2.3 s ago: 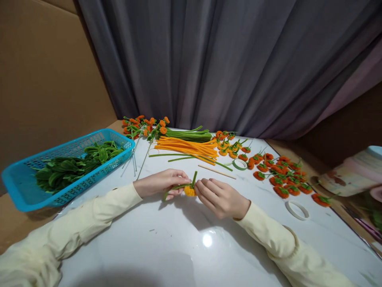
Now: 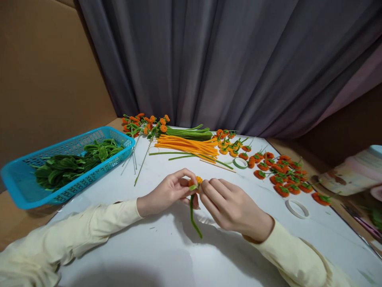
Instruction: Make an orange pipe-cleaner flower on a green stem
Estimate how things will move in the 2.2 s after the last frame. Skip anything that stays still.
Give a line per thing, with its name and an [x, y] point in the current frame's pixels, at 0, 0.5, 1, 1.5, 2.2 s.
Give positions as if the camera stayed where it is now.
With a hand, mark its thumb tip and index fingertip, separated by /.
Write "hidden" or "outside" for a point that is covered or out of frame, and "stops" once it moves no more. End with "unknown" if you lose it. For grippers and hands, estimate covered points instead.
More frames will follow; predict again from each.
left hand: [197, 188]/[194, 186] [196, 191]/[200, 192] [190, 194]/[204, 196] [195, 181]/[196, 180] [199, 183]/[198, 181]
right hand: [202, 199]/[205, 202] [218, 193]/[206, 199] [205, 189]/[205, 196] [208, 183]/[205, 187] [204, 195]/[201, 191]

